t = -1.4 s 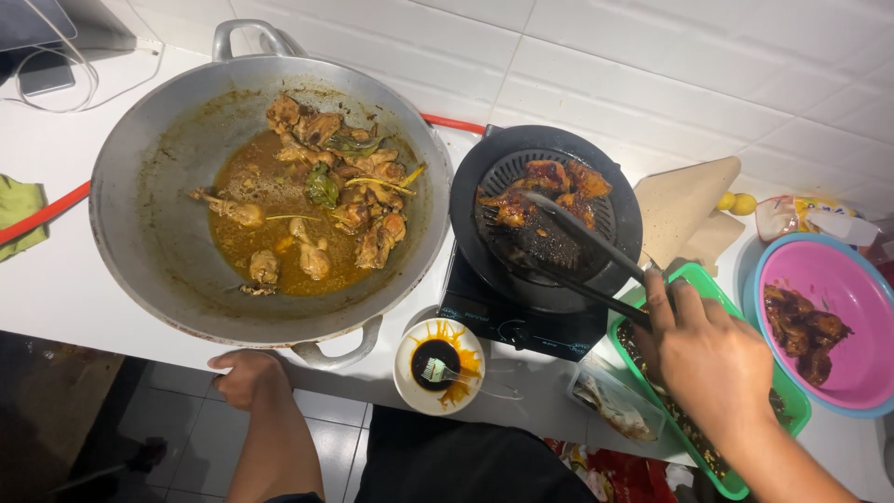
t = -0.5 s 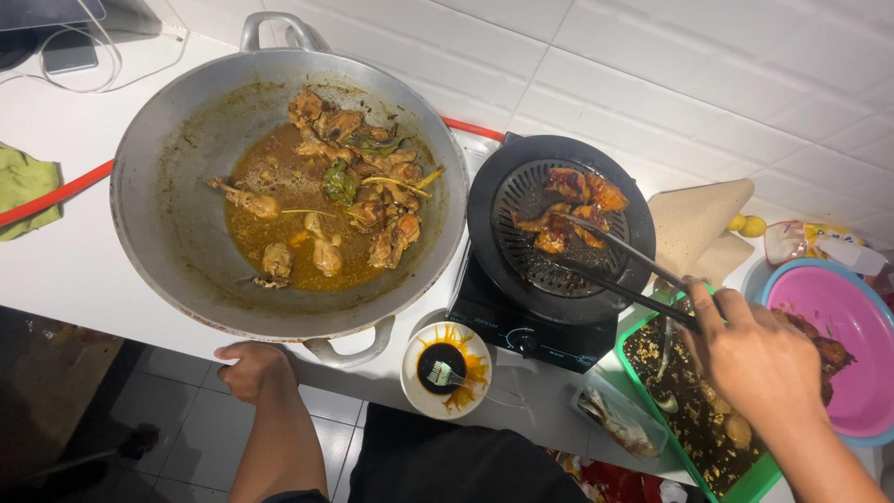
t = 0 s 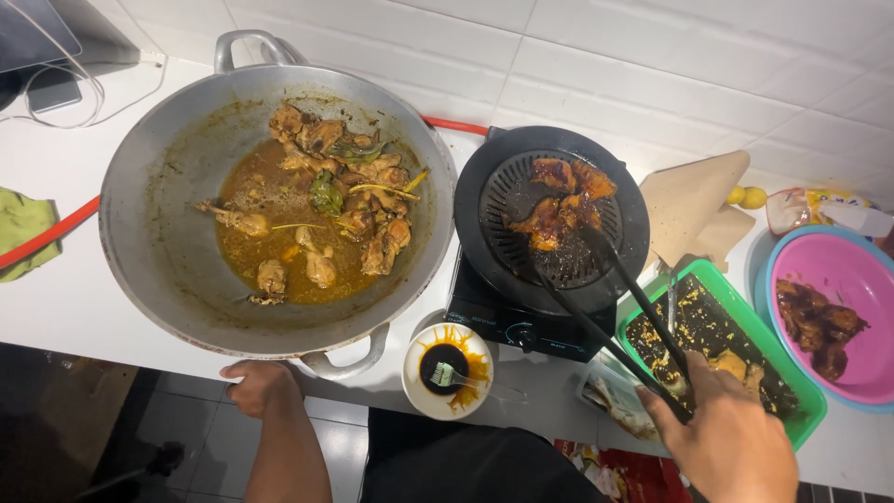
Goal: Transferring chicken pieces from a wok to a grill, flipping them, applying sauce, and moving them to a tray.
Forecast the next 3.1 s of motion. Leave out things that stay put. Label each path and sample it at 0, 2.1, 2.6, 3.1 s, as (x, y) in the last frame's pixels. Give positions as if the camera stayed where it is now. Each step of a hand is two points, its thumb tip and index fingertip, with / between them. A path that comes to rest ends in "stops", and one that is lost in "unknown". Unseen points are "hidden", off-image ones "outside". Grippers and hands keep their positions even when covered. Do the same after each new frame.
black tongs: (622, 321) hidden (592, 302) (577, 313)
right hand: (645, 389)/(691, 354) (573, 365)/(582, 356) (573, 378)/(586, 370) (582, 377)/(617, 359)

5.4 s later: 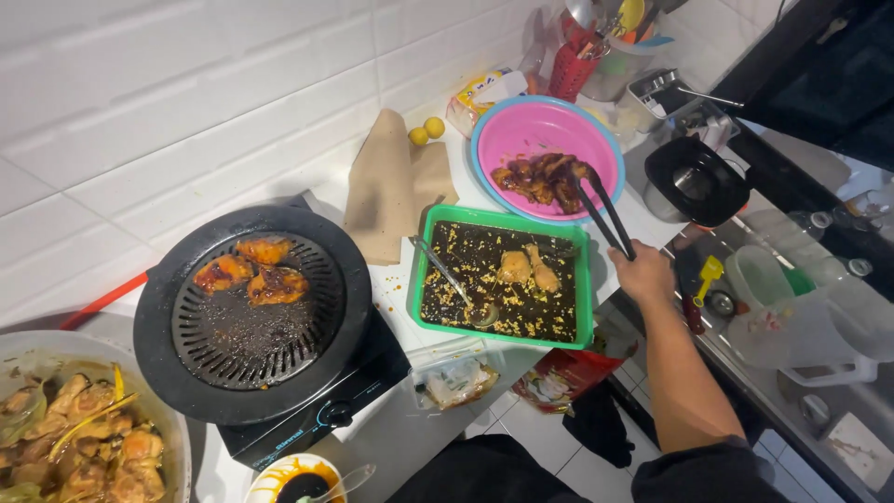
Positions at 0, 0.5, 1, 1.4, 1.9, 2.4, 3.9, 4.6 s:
black tongs: (603, 212) (588, 232) (567, 226) (360, 321) (335, 347) (354, 304) (333, 386) (339, 314)
glazed chicken piece: (277, 286) (277, 286) (277, 286) (277, 286) (262, 319) (259, 315) (244, 358) (223, 350)
right hand: (615, 249)/(621, 255) (598, 275)/(625, 262) (581, 279)/(601, 267) (423, 360)/(429, 306) (378, 382)/(393, 340) (386, 352)/(420, 310) (383, 432)/(393, 377) (382, 371)/(412, 306)

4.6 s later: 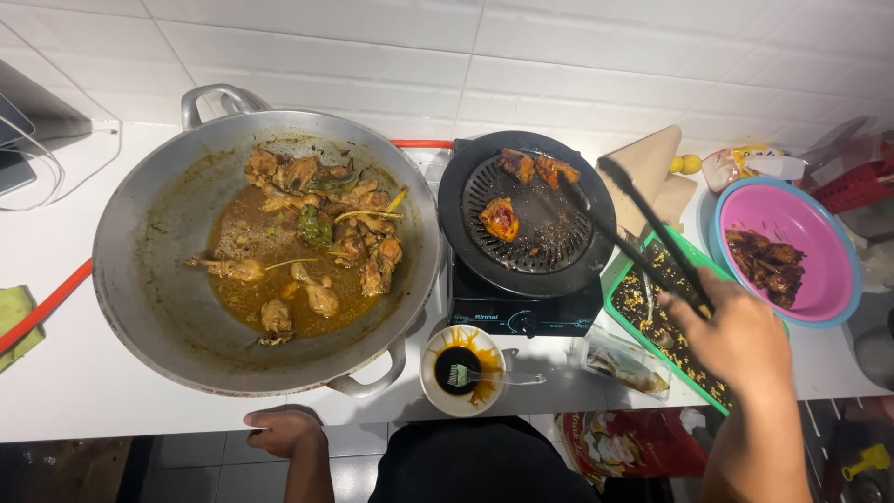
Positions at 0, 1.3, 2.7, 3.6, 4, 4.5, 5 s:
black tongs: (636, 238) (613, 238) (403, 264) (399, 270) (407, 269) (399, 288) (400, 260)
glazed chicken piece: (556, 170) (556, 189) stops
braised chicken piece: hidden hidden (347, 274) (349, 257) (335, 256) (331, 265) (331, 265)
left hand: (245, 422)/(265, 429) (241, 416)/(260, 425) (172, 420)/(212, 420) (167, 420)/(211, 417) stops
right hand: (660, 297)/(695, 268) (629, 285)/(643, 278) (438, 301)/(461, 298) (431, 308)/(457, 296) (453, 309)/(463, 284) (439, 321)/(465, 299) (460, 247)/(459, 248)

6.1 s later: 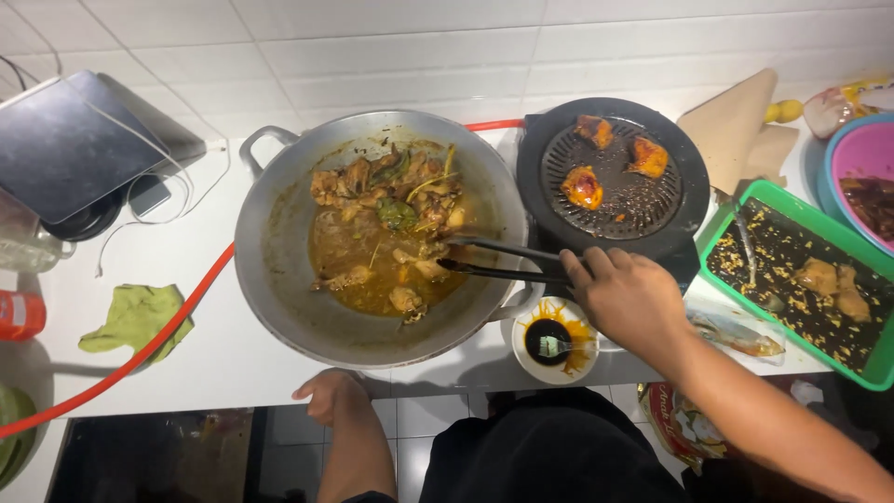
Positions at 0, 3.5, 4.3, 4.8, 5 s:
black tongs: (503, 258) (648, 230) (463, 224) (517, 224) (525, 217)
braised chicken piece: (429, 249) (429, 249) (421, 247) (457, 246) (459, 232)
right hand: (592, 279)/(567, 252) (717, 286)/(727, 227) (510, 209)/(514, 204) (579, 222)/(565, 192) (598, 229)/(585, 190)

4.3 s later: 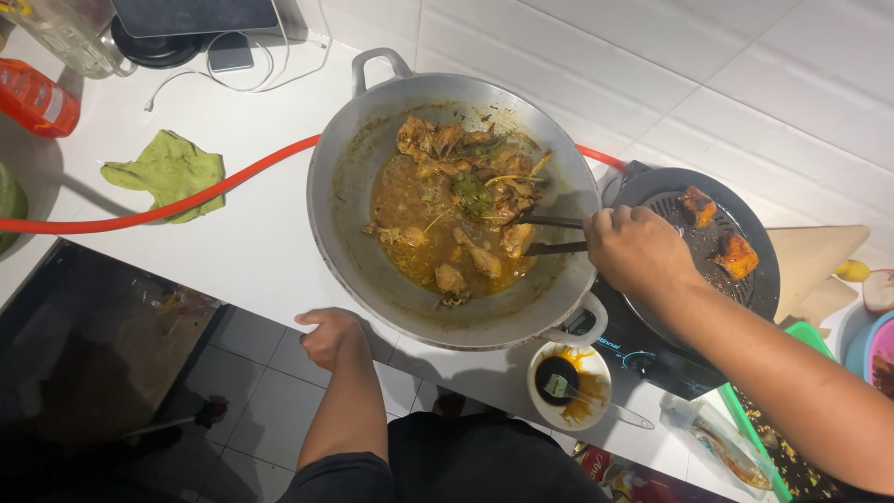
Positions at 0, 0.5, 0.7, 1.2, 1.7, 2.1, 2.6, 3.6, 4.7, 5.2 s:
black tongs: (556, 235) (601, 258) (611, 256) (622, 249) (612, 269) (610, 269) (605, 279) (789, 325) (840, 466) (848, 445)
braised chicken piece: (517, 239) (526, 251) (529, 237) (778, 399) stops
braised chicken piece: hidden hidden hidden (548, 181) (551, 211) (548, 216) (544, 223) (749, 241) (830, 409) (823, 401)
left hand: (295, 321)/(321, 336) (293, 320)/(323, 333) (291, 318)/(319, 333) (289, 317)/(317, 330) (287, 317)/(314, 329) (288, 315)/(315, 327) (290, 317)/(314, 333) (284, 320)/(301, 334) unknown
right hand: (613, 244)/(618, 240) (666, 286)/(664, 251) (682, 301)/(685, 258) (677, 322)/(694, 282) (653, 329)/(664, 304) (652, 326)/(661, 304) (641, 334)/(654, 308) (804, 389)/(821, 379) outside outside

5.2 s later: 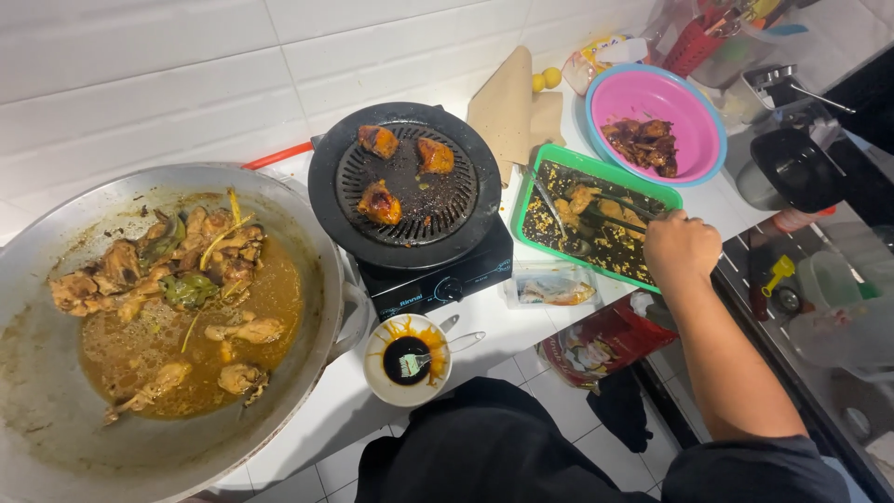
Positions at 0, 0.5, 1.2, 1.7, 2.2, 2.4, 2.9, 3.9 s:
black tongs: (617, 214) (611, 245) (621, 182) (297, 322) (287, 325) (293, 322) (290, 319) (320, 317)
braised chicken drumstick: (253, 331) (253, 331) (253, 331) (253, 331) (250, 331) (240, 326) (221, 310) (238, 303)
right hand: (670, 237)/(668, 237) (659, 271)/(672, 264) (647, 238)/(647, 236) (366, 330)/(359, 286) (344, 322)/(346, 298) (346, 326)/(354, 297) (361, 338)/(360, 293) (379, 342)/(380, 299)

